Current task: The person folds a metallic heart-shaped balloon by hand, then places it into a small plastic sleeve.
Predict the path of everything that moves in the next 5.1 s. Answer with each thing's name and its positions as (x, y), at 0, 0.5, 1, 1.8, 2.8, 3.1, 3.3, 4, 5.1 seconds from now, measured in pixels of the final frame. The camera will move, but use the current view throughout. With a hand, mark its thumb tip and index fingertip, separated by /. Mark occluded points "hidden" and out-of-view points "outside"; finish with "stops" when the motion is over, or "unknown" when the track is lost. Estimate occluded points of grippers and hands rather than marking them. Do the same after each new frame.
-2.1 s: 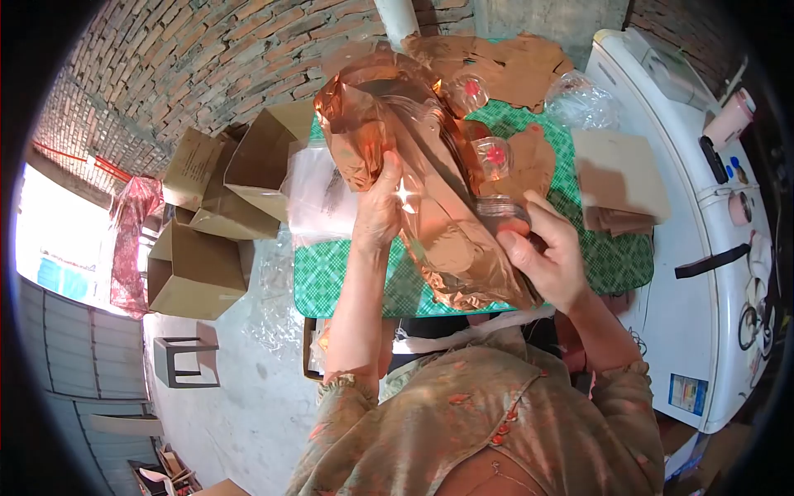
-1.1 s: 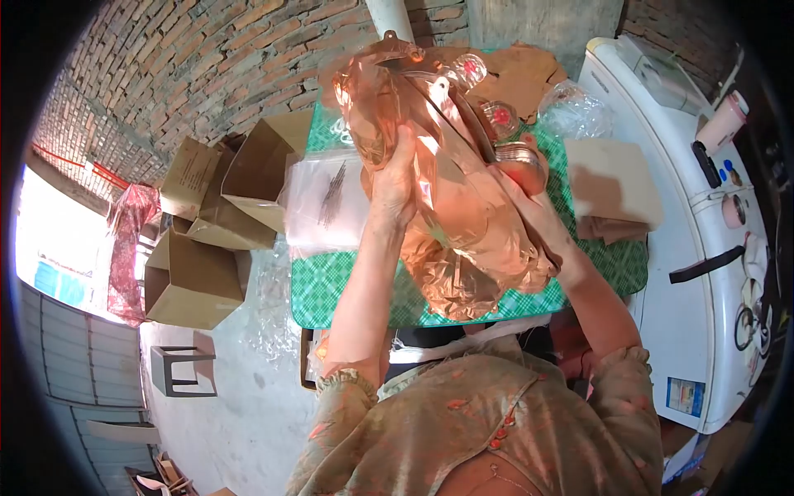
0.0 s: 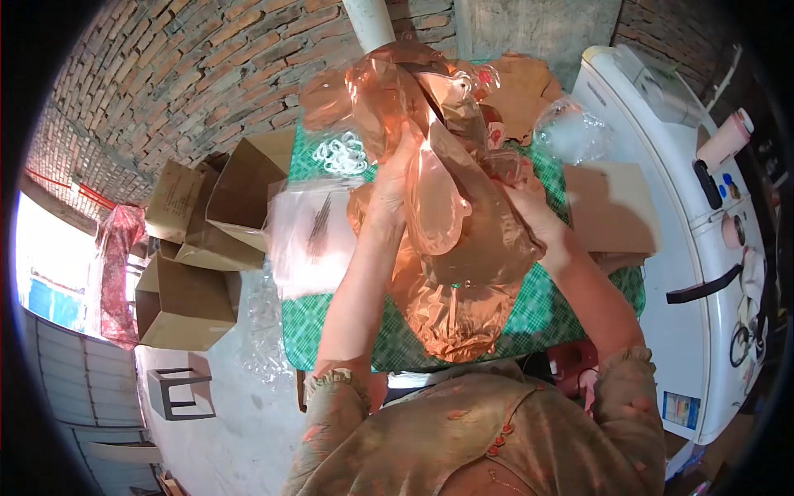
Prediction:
stack of copper foil balloons: (437, 149) (449, 144) (446, 126) (443, 64) outside outside (454, 21) (494, 80) (485, 88)
left hand: (405, 127)/(421, 122) (415, 118)/(422, 113) (383, 107)/(405, 103) (389, 106)/(421, 95) (374, 107)/(367, 98) (473, 97)/(366, 17) (433, 82)/(395, 36) (404, 92)/(375, 47) (450, 37)/(448, 53)
right hand: (483, 175)/(462, 173) (507, 173)/(474, 154) (472, 109)/(471, 106) outside outside outside (521, 27)/outside (539, 70)/(536, 42) (545, 82)/(532, 60)

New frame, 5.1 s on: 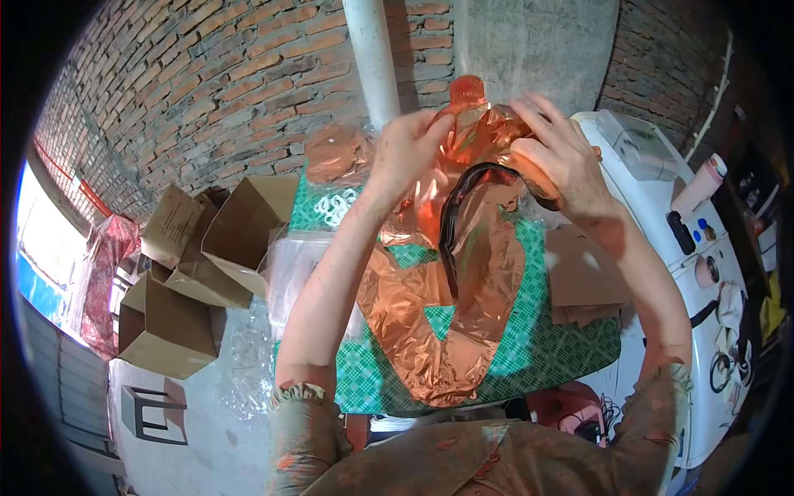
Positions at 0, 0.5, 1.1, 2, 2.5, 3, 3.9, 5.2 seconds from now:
stack of copper foil balloons: (478, 167) (493, 182) (463, 163) (392, 115) (313, 99) (319, 120) (336, 146) (334, 150)
left hand: (453, 120)/(449, 133) (481, 148)/(485, 141) (451, 122)/(449, 105) (418, 213)/(409, 201) (333, 150)/(339, 153) (343, 142)/(345, 143) (349, 163)/(352, 162) (329, 177)/(330, 181)
right hand: (528, 163)/(519, 144) (525, 164)/(527, 139) (524, 119)/(521, 109) (475, 89)/(451, 61) (375, 29)/(358, 9) (332, 50)/(313, 29) (358, 156)/(355, 141) (358, 168)/(356, 154)

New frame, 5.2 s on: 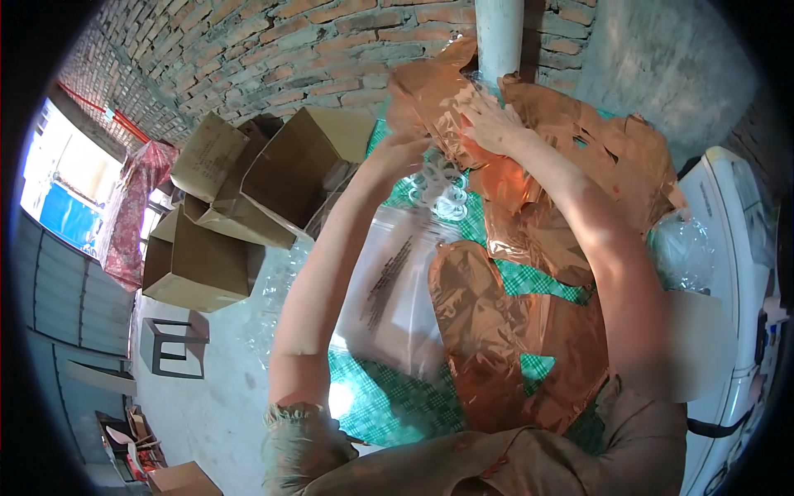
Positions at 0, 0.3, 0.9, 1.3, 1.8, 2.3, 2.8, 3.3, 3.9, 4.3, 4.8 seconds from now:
stack of copper foil balloons: (440, 99) (468, 135) stops
copper foil balloon: (533, 223) (533, 223) (533, 223) (533, 223) (537, 217) (566, 239) (533, 374) (519, 451) (530, 431) (540, 443) outside
copper foil balloon: hidden hidden hidden hidden hidden hidden hidden (572, 359) (532, 237) (561, 256) (725, 258)
left hand: (428, 138)/(425, 141) (424, 183)/(427, 180) (462, 364)/(461, 334) (489, 389)/(498, 366) (492, 367)/(497, 339) (529, 263)/(422, 151) (418, 381)/(472, 288) (448, 419)/(450, 391) (466, 433)/(454, 435) (495, 453)/(486, 445) outside
right hand: (464, 129)/(463, 107) (504, 151)/(491, 125) (570, 352)/(571, 327) (552, 286)/(559, 237) (542, 188)/(536, 171) (634, 187)/(629, 163) (591, 378)/(590, 360) (553, 469)/(569, 456) (571, 233)/(583, 216) (604, 203)/(589, 198) unknown

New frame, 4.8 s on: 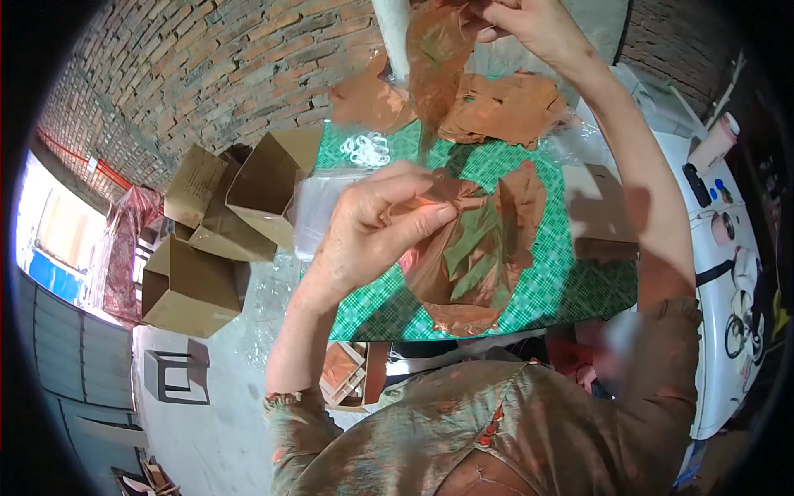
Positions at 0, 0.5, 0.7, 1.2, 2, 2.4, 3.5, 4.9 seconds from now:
copper foil balloon: (459, 248) (426, 202) (425, 193) (506, 161) (431, 172) (426, 218) (432, 283) (448, 250)
copper foil balloon: (437, 62) (539, 75) (577, 82) (533, 120) (480, 160) (459, 207) (443, 282) (444, 246)
left hand: (447, 224)/(438, 207) (337, 100)/(358, 58) (302, 62)/(340, 2) (468, 5)/outside (413, 87)/(411, 72) (408, 149)/(412, 144) (420, 216)/(414, 218) (397, 212)/(407, 160)
right hand: (488, 11)/outside outside outside outside (466, 74)/(413, 87) (455, 192)/(449, 184) (448, 258)/(452, 247) (477, 152)/(433, 170)

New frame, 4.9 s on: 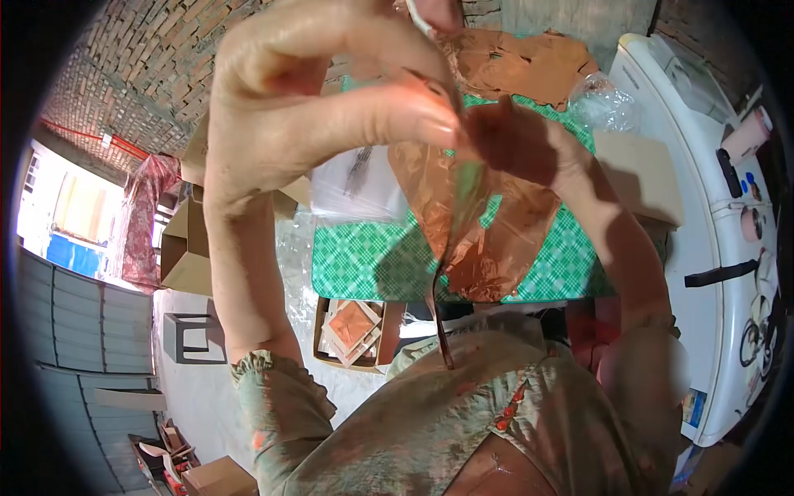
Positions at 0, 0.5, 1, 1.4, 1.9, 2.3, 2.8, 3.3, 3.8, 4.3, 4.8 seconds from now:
copper foil balloon: (459, 198) (383, 148) (387, 175) (414, 181) (428, 173) (441, 172) (489, 204) (468, 208) (471, 215) (471, 215) (469, 200)
copper foil balloon: (459, 198) (403, 150) (416, 172) (437, 180) (440, 177) (453, 169) (499, 207) (488, 213) (489, 219) (489, 219) (488, 207)
left hand: (395, 150)/(409, 90) (228, 85)/(296, 53) (364, 111)/(368, 118) (371, 104)/(376, 108) (240, 66)/(254, 51) (324, 162)/(336, 163) (466, 278)/(474, 288) (473, 286)/(474, 303) (456, 299)/(451, 296) (460, 295)/(459, 280) (481, 278)/(479, 241)
right hand: (501, 97)/(452, 117) (478, 111)/(488, 116) (475, 131)/(488, 125) (470, 129)/(494, 128) (521, 172)/(529, 167) (550, 91)/(552, 86) (477, 120)/(471, 114) (476, 144)/(462, 142) (470, 138)/(459, 130) (468, 140)/(458, 133) (466, 136)/(453, 133)

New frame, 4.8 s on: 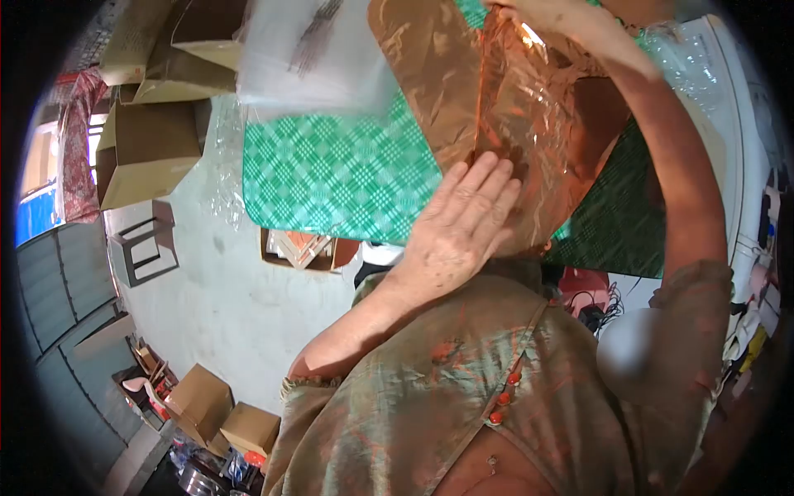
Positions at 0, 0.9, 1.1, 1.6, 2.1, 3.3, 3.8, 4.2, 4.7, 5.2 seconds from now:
copper foil balloon: (533, 130) (562, 108) (576, 108) (597, 105) (597, 105) (597, 105) (597, 105) hidden hidden hidden
copper foil balloon: (533, 130) (546, 113) (552, 112) hidden hidden hidden hidden hidden hidden hidden
copper foil balloon: hidden outside outside outside outside hidden (639, 192) (556, 136) (547, 127) (545, 131)
left hand: (500, 234)/(514, 184) (533, 235)/(542, 170) (533, 234)/(541, 172) (531, 234)/(543, 173) (533, 244)/(542, 170) (509, 101)/(578, 74) (414, 173)/(534, 186) (502, 236)/(501, 221) (495, 263)/(491, 257) (494, 265)/(489, 263)
right hand: (513, 9)/outside (500, 16)/outside (503, 88)/(507, 39) (598, 13)/outside (607, 3)/(604, 1) unknown

